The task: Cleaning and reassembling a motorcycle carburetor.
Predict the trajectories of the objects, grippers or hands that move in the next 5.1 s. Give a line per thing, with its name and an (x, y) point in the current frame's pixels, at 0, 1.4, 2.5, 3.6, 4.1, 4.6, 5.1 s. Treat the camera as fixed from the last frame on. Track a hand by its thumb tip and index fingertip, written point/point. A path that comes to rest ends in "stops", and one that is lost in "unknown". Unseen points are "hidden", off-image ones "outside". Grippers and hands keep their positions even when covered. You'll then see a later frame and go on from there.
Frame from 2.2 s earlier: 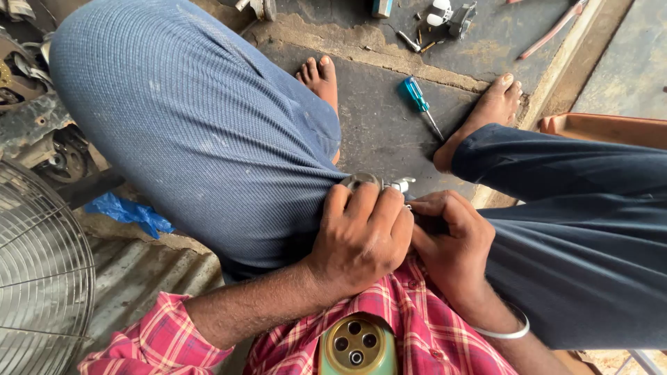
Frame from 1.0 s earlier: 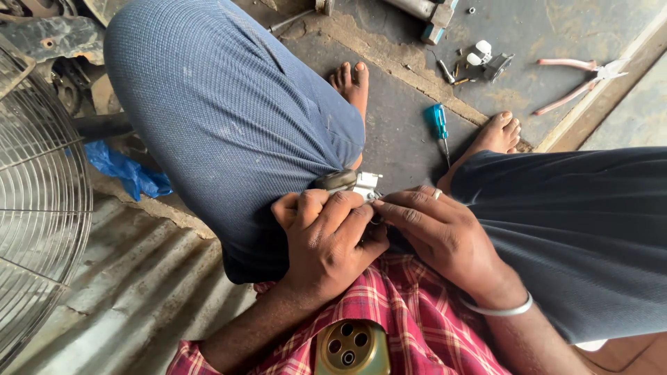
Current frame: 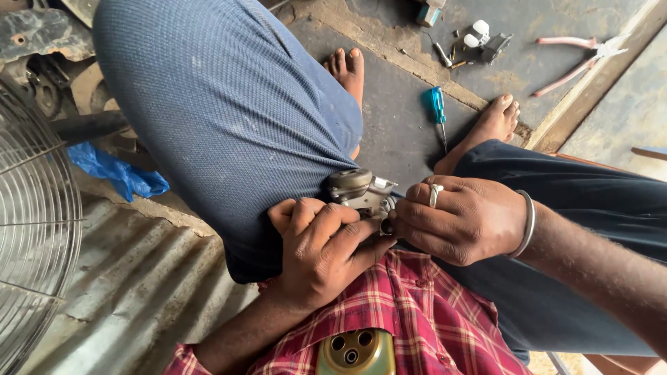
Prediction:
small metal throttle pulley plate: hidden hidden hidden hidden hidden (358, 241) (369, 254)
left hand: (393, 244)/(373, 226) (386, 241)/(376, 224) (383, 242)/(348, 244) (383, 247)/(376, 226) (389, 252)/(390, 226) (356, 257)/(364, 219) (354, 272)/(360, 232)
right hand: (415, 230)/(399, 216) (393, 232)/(382, 212) (367, 254)/(372, 223) (389, 235)/(391, 232) (393, 239)/(391, 243) (392, 234)/(389, 234) (394, 237)/(388, 236)

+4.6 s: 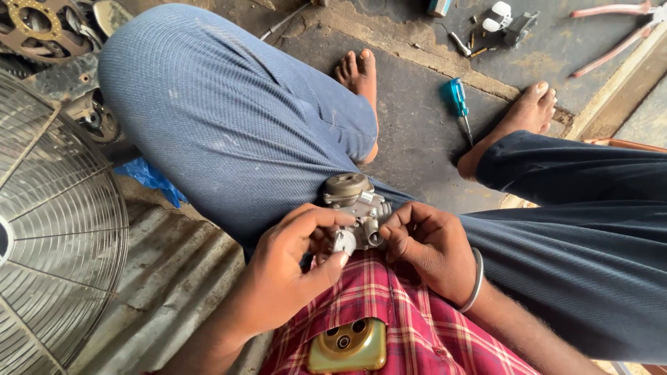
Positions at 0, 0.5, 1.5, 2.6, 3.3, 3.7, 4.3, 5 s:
small metal throttle pulley plate: (344, 242) (356, 254) (344, 258) (369, 254) (373, 255) (372, 249) (368, 250) (365, 247)
left hand: (342, 257)/(349, 220) (341, 271)/(347, 233) (337, 265)/(338, 261) (387, 272)/(359, 234) (379, 274)/(374, 237) (365, 263)/(366, 244) (361, 251)/(362, 240) (360, 248)/(360, 236)

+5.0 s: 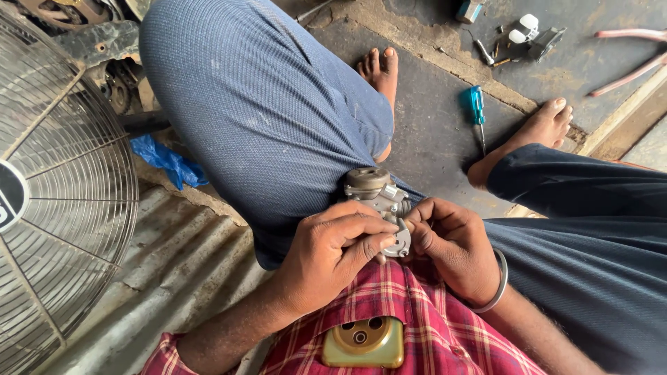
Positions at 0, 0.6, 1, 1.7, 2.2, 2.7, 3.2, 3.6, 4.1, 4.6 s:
silver metal carburetor body: (375, 198) (377, 196) (375, 193) (372, 202) (379, 203) (381, 201) (380, 200) (379, 203) (371, 211) (362, 213)
small metal throttle pulley plate: (395, 241) (396, 245) (398, 251) (399, 248) (407, 247) (407, 243) (404, 240) (399, 243) (370, 256) (363, 260)
left hand: (390, 240)/(390, 229) (395, 243)/(394, 234) (402, 239)/(398, 229) (396, 267)/(395, 229) (406, 261)/(401, 235) (410, 262)/(403, 229) (406, 256)/(399, 228) (401, 262)/(392, 232) (374, 279)/(344, 242) (368, 286)/(346, 246)
right hand: (415, 229)/(410, 230) (416, 227)/(411, 230) (420, 228)/(411, 233) (419, 227)/(405, 230) (411, 229)/(408, 232) (412, 225)/(411, 228) (408, 224)/(406, 228) (420, 248)/(402, 227) (388, 267)/(379, 236) (378, 266)/(372, 243)

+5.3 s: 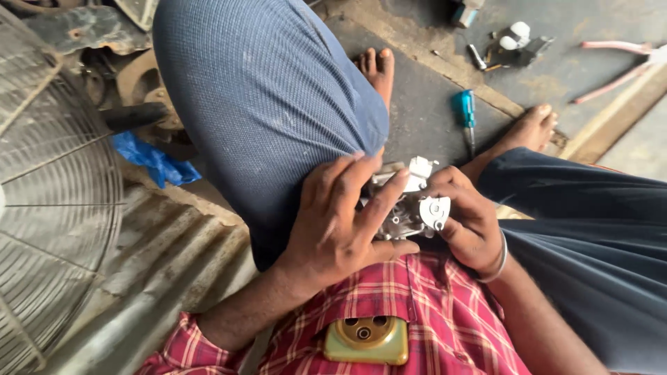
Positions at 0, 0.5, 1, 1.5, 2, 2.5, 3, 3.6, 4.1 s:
silver metal carburetor body: (401, 203) (495, 213) (514, 219) (521, 217) (509, 220) (507, 214) (497, 213) stops
small metal throttle pulley plate: (435, 213) (554, 216) (568, 213) (571, 217) (562, 215) (548, 216) (538, 217) (540, 220) (556, 227)
left hand: (418, 249)/(402, 173) (497, 264)/(554, 181) (528, 277)/(586, 178) (527, 264)/(600, 191) (509, 267)/(564, 167) (497, 272)/(568, 183) (485, 262)/(543, 182) (487, 265)/(550, 198) (487, 253)/(533, 205)
right hand: (440, 225)/(424, 200) (547, 227)/(522, 198) (560, 229)/(536, 197) (557, 229)/(538, 202) (561, 234)/(578, 195) (546, 233)/(560, 194) (539, 227)/(546, 197) (527, 241)/(551, 201) (542, 251)/(565, 216)

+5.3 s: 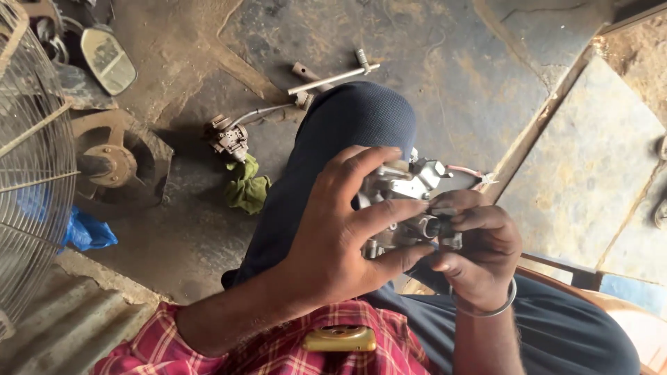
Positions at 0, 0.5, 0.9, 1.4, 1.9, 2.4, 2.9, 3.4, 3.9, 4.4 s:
silver metal carburetor body: (401, 206) (396, 216) (454, 269) (425, 244) (432, 247) (436, 242) (433, 243) (434, 242) (437, 243) (431, 243)
small metal throttle pulley plate: (446, 229) (487, 256) (507, 269) (524, 280) (492, 258) (467, 258) (458, 260) (456, 260) (454, 260) (450, 262)
left hand: (425, 255)/(417, 205) (416, 252)/(413, 222) (463, 303)/(467, 280) (437, 267)/(432, 249) (441, 279)/(432, 256) (446, 275)/(439, 252) (443, 276)/(434, 253) (443, 275)/(435, 252) (441, 275)/(436, 255) (435, 275)/(424, 259)
right hand: (436, 263)/(460, 226) (610, 329)/(631, 310) (526, 312)/(534, 299) (532, 287)/(535, 269) (505, 269)/(500, 248) (465, 267)/(482, 262) (458, 265)/(472, 262) (461, 275)/(470, 265) (460, 277)/(466, 260) (464, 278)/(453, 248)

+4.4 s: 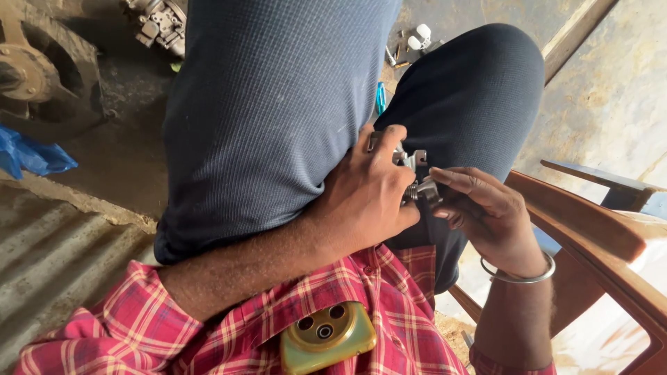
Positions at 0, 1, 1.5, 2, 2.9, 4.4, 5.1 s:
silver metal carburetor body: (406, 167) (409, 168) (411, 171) (413, 171) (413, 169) (401, 175) (393, 173)
small metal throttle pulley plate: (428, 191) (423, 191) (420, 195) (425, 198) (426, 197) (414, 204) (407, 204)
left hand: (407, 207)/(395, 187) (407, 208)/(401, 180) (405, 208)/(400, 183) (402, 209)/(400, 184) (409, 209)/(403, 186) (394, 217)/(401, 180) (389, 211)/(394, 178)
right hand: (444, 210)/(434, 173) (442, 207)/(431, 175) (433, 214)/(427, 181) (424, 223)/(430, 181) (430, 218)/(435, 182) (410, 226)/(426, 190) (408, 222)/(417, 193)

